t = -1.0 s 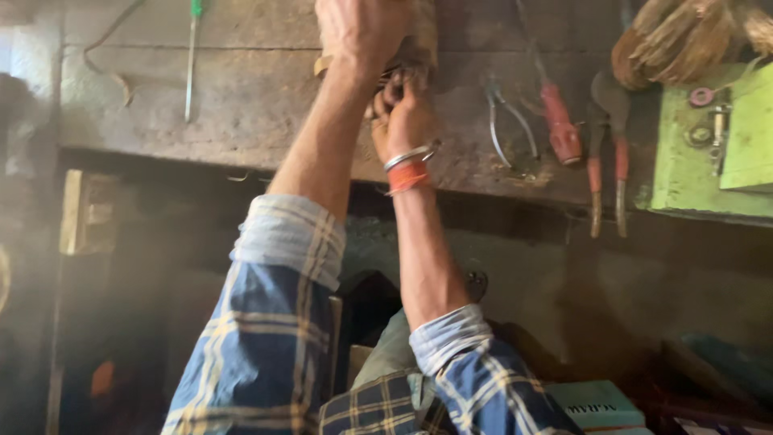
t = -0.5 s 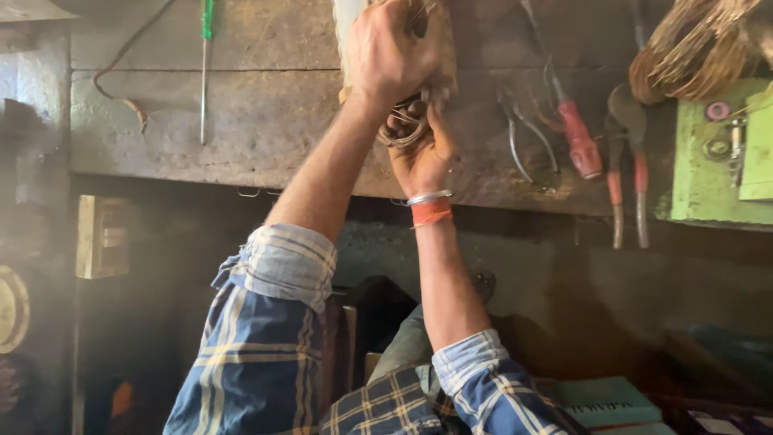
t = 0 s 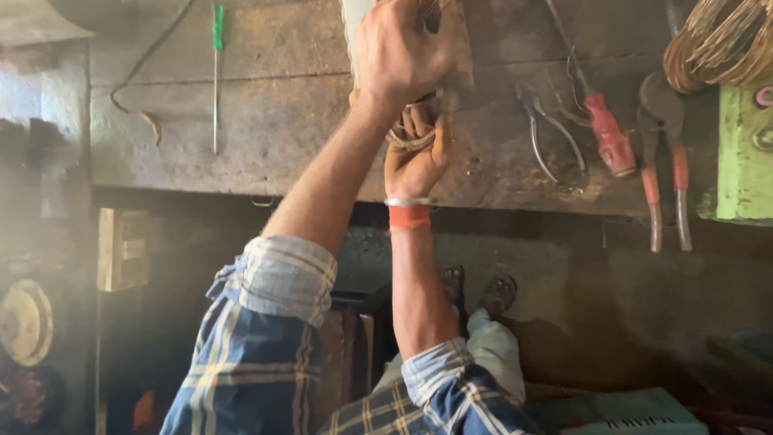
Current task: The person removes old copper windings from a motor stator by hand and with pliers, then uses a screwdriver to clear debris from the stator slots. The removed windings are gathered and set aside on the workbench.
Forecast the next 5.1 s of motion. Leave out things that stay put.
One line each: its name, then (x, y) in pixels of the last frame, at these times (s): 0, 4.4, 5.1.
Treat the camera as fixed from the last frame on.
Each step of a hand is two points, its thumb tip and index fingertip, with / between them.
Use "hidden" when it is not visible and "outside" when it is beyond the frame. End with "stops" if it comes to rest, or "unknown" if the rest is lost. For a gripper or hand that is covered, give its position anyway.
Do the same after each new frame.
bundle of copper windings: (411, 135) (441, 222) (420, 186)
right hand: (448, 121)/(425, 112) (443, 211)/(444, 204) (366, 146)/(379, 150)

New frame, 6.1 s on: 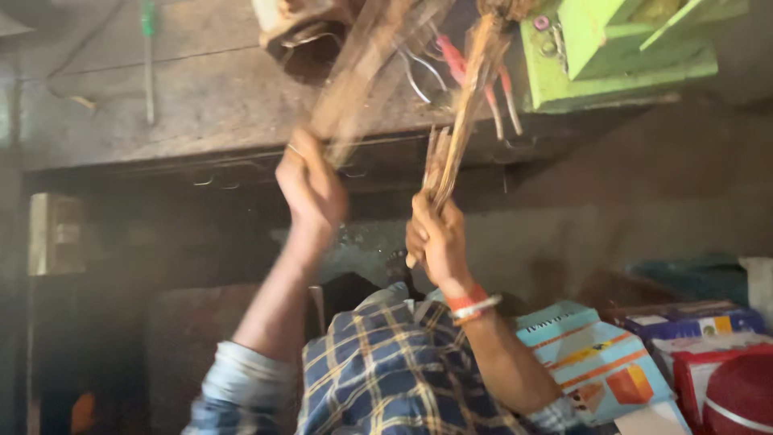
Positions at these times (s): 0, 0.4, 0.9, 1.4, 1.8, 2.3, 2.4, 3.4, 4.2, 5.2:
bundle of copper windings: (435, 199) (362, 174) (364, 225) (372, 189) (343, 143) (320, 179) (309, 163) (409, 163) outside hidden
left hand: (305, 133)/(320, 149) (355, 219)/(349, 209) (342, 185)/(352, 182) (369, 212)/(368, 204) (364, 152)/(360, 128) (332, 175)/(324, 159) (320, 158)/(309, 148) (416, 153)/(408, 129) (353, 117)/(348, 116) (325, 24)/(300, 37)
right hand: (417, 199)/(414, 208) (358, 165)/(353, 181) (379, 162)/(358, 208) (385, 186)/(395, 201) (369, 162)/(388, 180) (344, 239)/(346, 226) (337, 225)/(361, 206) (422, 220)/(448, 234) outside (385, 42)/(383, 46)

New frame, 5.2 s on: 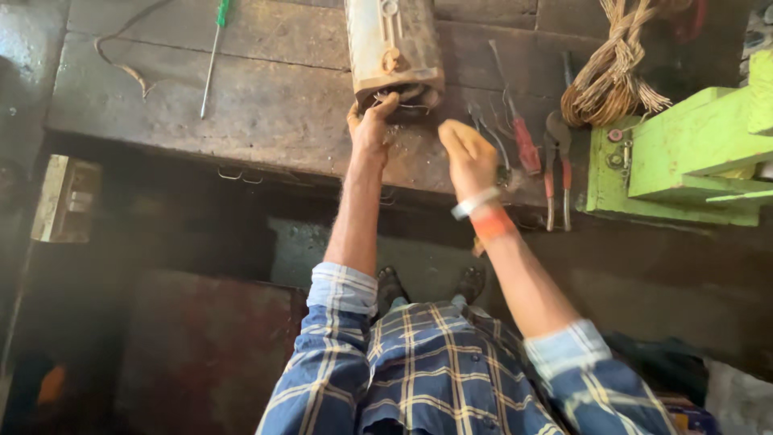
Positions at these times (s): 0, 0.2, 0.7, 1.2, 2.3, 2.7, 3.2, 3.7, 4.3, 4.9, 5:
cylindrical motor stator housing: (394, 48) (394, 48) (394, 48) (394, 48) (383, 17) (406, 33) (410, 33) (399, 15) (404, 17) (414, 36) (402, 33)
bundle of copper windings: hidden hidden hidden (396, 81) hidden hidden hidden (408, 102) (406, 109) hidden hidden
thin copper wire strand: hidden hidden (395, 107) (366, 155) hidden hidden (364, 157) hidden hidden hidden hidden
left hand: (393, 97)/(363, 96) (393, 104)/(362, 101) (393, 111)/(368, 113) (352, 183)/(349, 188) (445, 53)/(420, 19) (449, 63)/(422, 25) (444, 62)/(424, 31) (430, 36)/(418, 26) (451, 71)/(430, 26) (449, 73)/(427, 34) (448, 76)/(426, 38)
right hand: (450, 134)/(445, 134) (408, 99)/(410, 110) (404, 110)/(414, 134) (425, 116)/(426, 146) (376, 104)/(381, 85) (374, 91)/(381, 81) (372, 95)/(378, 88) (434, 90)/(423, 88) (434, 66)/(418, 62) (425, 86)/(417, 88) (427, 83)/(419, 87)

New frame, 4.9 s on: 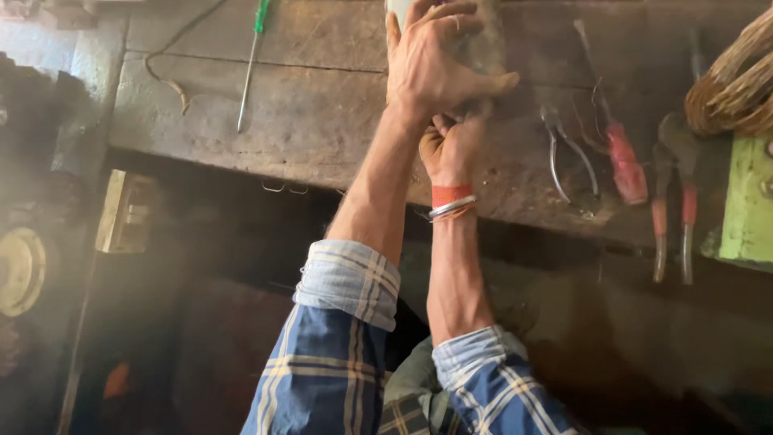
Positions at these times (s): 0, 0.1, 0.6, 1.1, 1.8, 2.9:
cylindrical motor stator housing: (447, 46) (431, 43) (445, 47) (440, 36) outside (448, 42)
left hand: (496, 94)/(465, 42) (494, 98)/(464, 47) (506, 82)/(502, 31) (498, 65)/(487, 45) (505, 60)/(490, 41) (507, 50)/(499, 42)
right hand: (470, 98)/(458, 103) (470, 97)/(460, 103) (495, 81)/(466, 74) (456, 91)/(454, 90) (473, 81)/(460, 77) (477, 119)/(461, 124)

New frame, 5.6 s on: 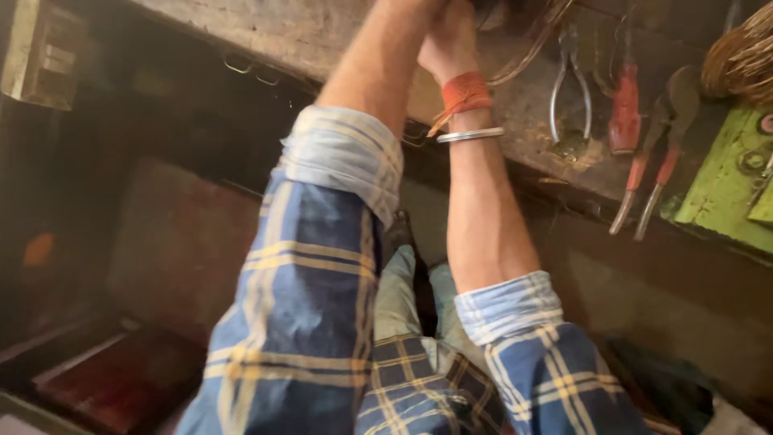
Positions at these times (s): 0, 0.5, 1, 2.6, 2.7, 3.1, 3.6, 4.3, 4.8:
cylindrical motor stator housing: hidden hidden outside hidden (444, 30) stops
bundle of copper windings: (507, 70) (510, 117) (502, 117) (473, 223) (465, 221) (433, 213) (367, 283) (393, 229) (458, 189)
right hand: (406, 21)/(421, 21) (425, 53)/(429, 75) (428, 69)/(429, 68) (460, 223)/(451, 243) (460, 225)/(449, 241) (431, 213)/(430, 229) (357, 276)/(363, 279) (391, 239)/(398, 238) (471, 195)/(464, 187)

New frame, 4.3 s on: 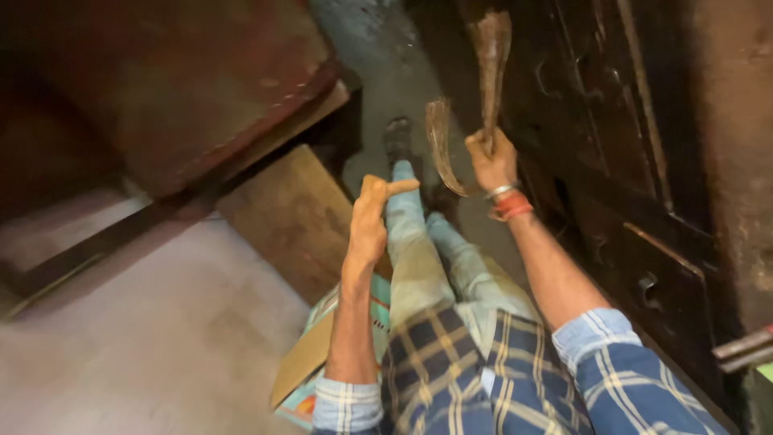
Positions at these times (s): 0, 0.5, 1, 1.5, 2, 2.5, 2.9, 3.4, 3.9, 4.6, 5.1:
bundle of copper windings: (481, 133) (497, 104) (498, 163) (491, 96) (511, 102) (506, 274) (571, 271) (595, 273) (546, 251) (524, 227) (631, 245)
left hand: (376, 187)/(409, 190) (437, 188)/(455, 193) (432, 178)/(445, 179) (392, 148)/(420, 129) (317, 125)/(449, 118) (311, 272)/(495, 302) (385, 295)/(560, 322) (433, 172)/(450, 170) (456, 174)/(475, 164) (490, 163)/(476, 183) (561, 353)/(604, 368)
right hand: (471, 143)/(476, 146) (506, 121)/(506, 106) (500, 161)/(502, 162) (485, 108)/(494, 111) (462, 137)/(483, 123) (428, 308)/(449, 287) (472, 301)/(515, 282) (620, 262)/(602, 260) (612, 219)/(605, 208) (618, 224)/(571, 219) (609, 207)/(570, 202)

